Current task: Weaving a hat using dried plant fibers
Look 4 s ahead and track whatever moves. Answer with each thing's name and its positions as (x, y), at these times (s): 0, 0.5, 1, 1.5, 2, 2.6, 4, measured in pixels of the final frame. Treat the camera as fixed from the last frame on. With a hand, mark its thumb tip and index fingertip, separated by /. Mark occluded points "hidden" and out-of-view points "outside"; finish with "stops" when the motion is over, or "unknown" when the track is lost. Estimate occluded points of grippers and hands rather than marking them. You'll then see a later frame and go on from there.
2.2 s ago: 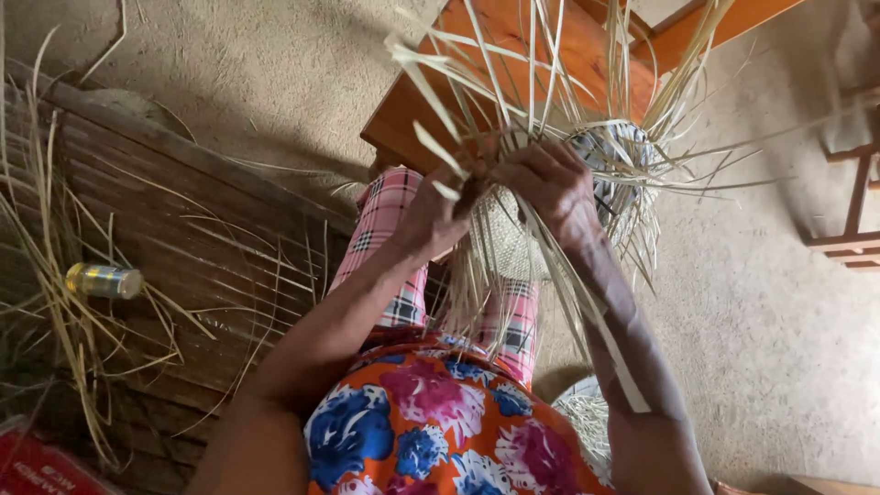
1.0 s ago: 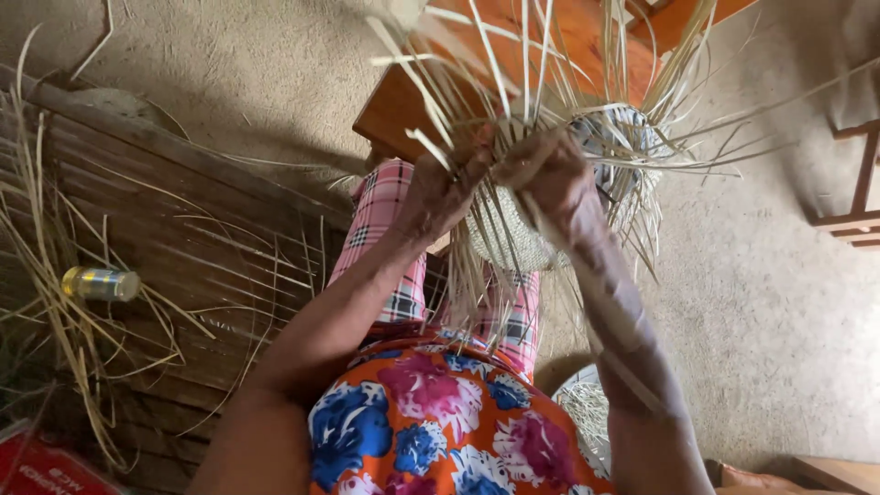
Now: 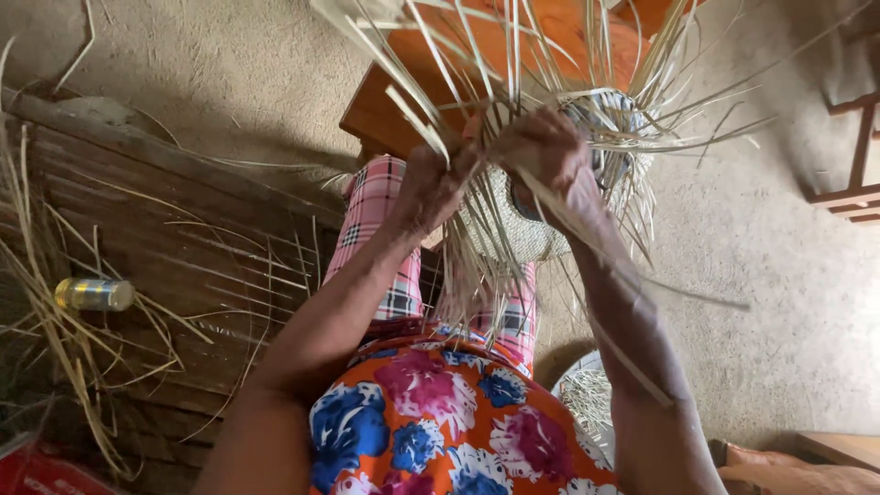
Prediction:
partly woven straw hat: (557, 172) (560, 169) (561, 173) (564, 173) (565, 176) (562, 171) (577, 166)
left hand: (483, 152)/(478, 176) (487, 152)/(485, 152) (494, 154)/(504, 135) (509, 154)/(498, 152) (507, 147)/(510, 150) (510, 147)/(502, 153) (499, 140)/(486, 117)
right hand: (503, 154)/(505, 154) (485, 127)/(506, 129) (513, 121)/(518, 124) (512, 133)/(521, 129) (526, 140)/(525, 147) (543, 140)/(534, 158) (511, 178)/(500, 192)

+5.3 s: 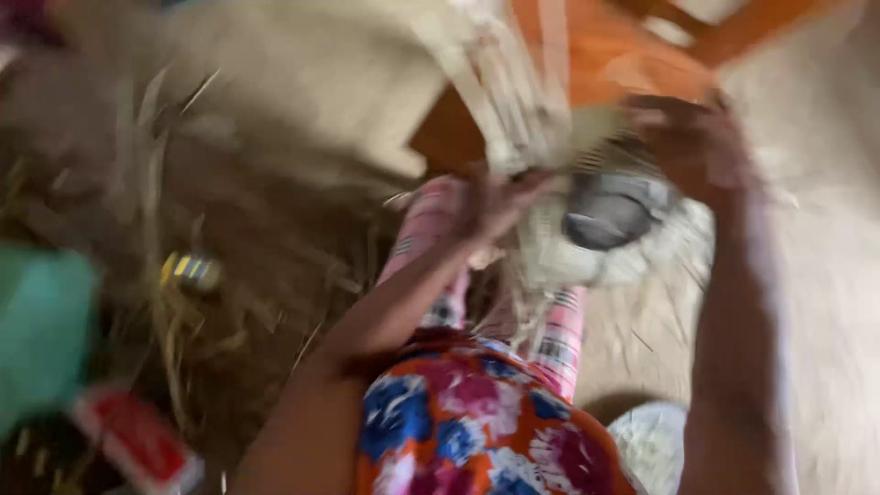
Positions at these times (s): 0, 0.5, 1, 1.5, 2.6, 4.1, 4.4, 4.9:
partly woven straw hat: (616, 199) (599, 208) (599, 208) (599, 208) (599, 208) (599, 208) (599, 208) (588, 198)
long dried fiber strand: hidden hidden (166, 263) (120, 252) (529, 257) (588, 184) (531, 192) (500, 176)
left hand: (544, 183)/(551, 168) (414, 210)/(416, 168) (179, 270)/(174, 288) (123, 259)/(157, 258) (270, 249)/(268, 240) (417, 237)/(422, 233) (485, 209)/(488, 209) (466, 197)/(452, 211)

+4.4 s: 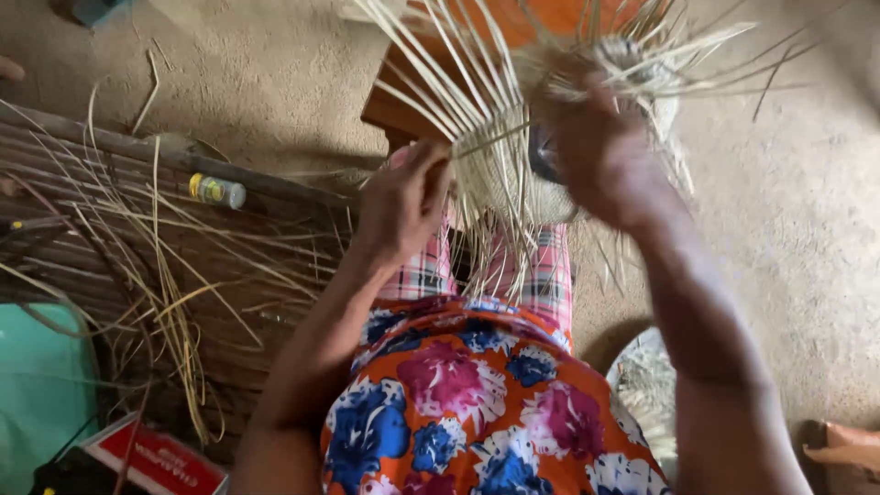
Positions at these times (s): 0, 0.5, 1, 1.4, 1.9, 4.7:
partly woven straw hat: (567, 127) (560, 129) (561, 126) (572, 124) (575, 133) (585, 137)
long dried fiber strand: (492, 138) (459, 128) (463, 130) (471, 123) (478, 128) hidden
left hand: (447, 168)/(448, 169) (430, 160)/(421, 179) (448, 153)/(456, 144) (449, 149)/(452, 157) (451, 153)/(453, 161) (454, 146)/(462, 142)
right hand: (583, 115)/(576, 85) (485, 104)/(484, 106) (483, 107)/(485, 107) (507, 91)/(518, 93) (498, 164)/(487, 150) (493, 119)/(492, 123)

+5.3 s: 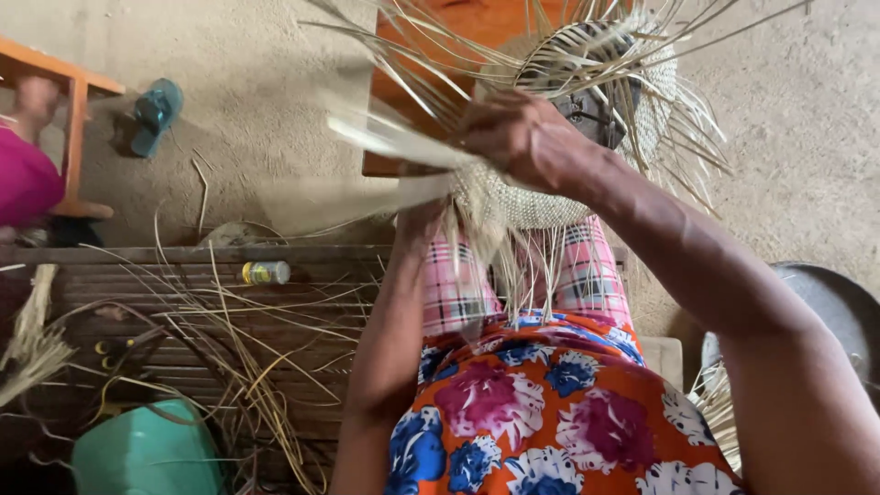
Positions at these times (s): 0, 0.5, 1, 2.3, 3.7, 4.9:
partly woven straw hat: (567, 121) (565, 119) (563, 126) (548, 120) (541, 118) (544, 128)
left hand: (451, 156)/(457, 138) (458, 155)/(463, 151) (466, 147)/(472, 133) (466, 131)/(467, 123) (467, 124)/(463, 116) (481, 123)/(478, 126)
right hand: (475, 137)/(472, 149) (456, 128)/(469, 137) (452, 125)/(457, 122) (470, 83)/(481, 84) (470, 70)/(483, 92) (495, 92)/(507, 108)

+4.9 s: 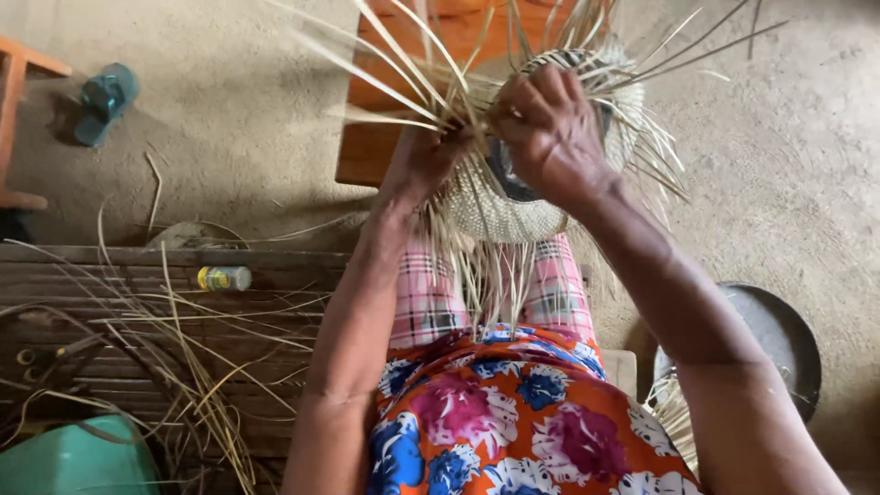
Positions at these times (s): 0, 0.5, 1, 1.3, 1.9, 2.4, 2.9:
partly woven straw hat: (539, 144) (549, 137) (518, 146) (516, 146) (530, 152) (546, 160) (452, 155)
left hand: (477, 135)/(474, 137) (479, 135)/(455, 164) (460, 134)/(450, 150) (449, 133)/(431, 162) (455, 143)/(449, 134) (495, 131)/(471, 165) (360, 179)/(354, 179)
right hand: (496, 106)/(506, 123) (479, 164)/(487, 153) (556, 278)/(550, 279) (622, 292)/(616, 299) (603, 293)/(600, 292) (680, 272)/(675, 290) (795, 236)/(769, 254)

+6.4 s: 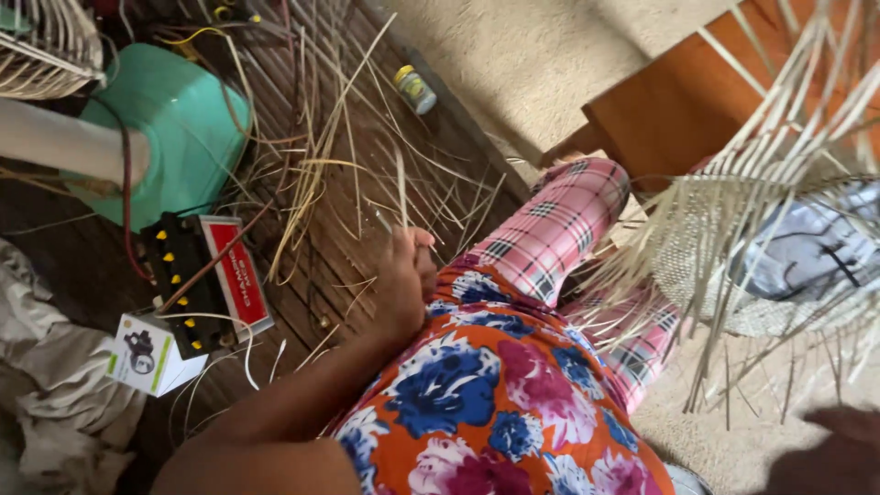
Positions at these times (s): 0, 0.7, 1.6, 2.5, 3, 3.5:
partly woven straw hat: (784, 250) (784, 250) (784, 250) (804, 262) (805, 261) (790, 265)
long dried fiber strand: (401, 206) (646, 294) (725, 244) (710, 196) (743, 195) (734, 202)
left hand: (400, 229)/(432, 241) (568, 305)/(578, 306) (714, 225)/(689, 269) (652, 173)/(632, 170) (692, 204)/(698, 203) (689, 205)/(681, 211)
right hand: (781, 423)/(792, 421) (737, 299)/(724, 288) (733, 252)/(746, 250) (794, 185)/(794, 194) (800, 188)/(796, 196) unknown

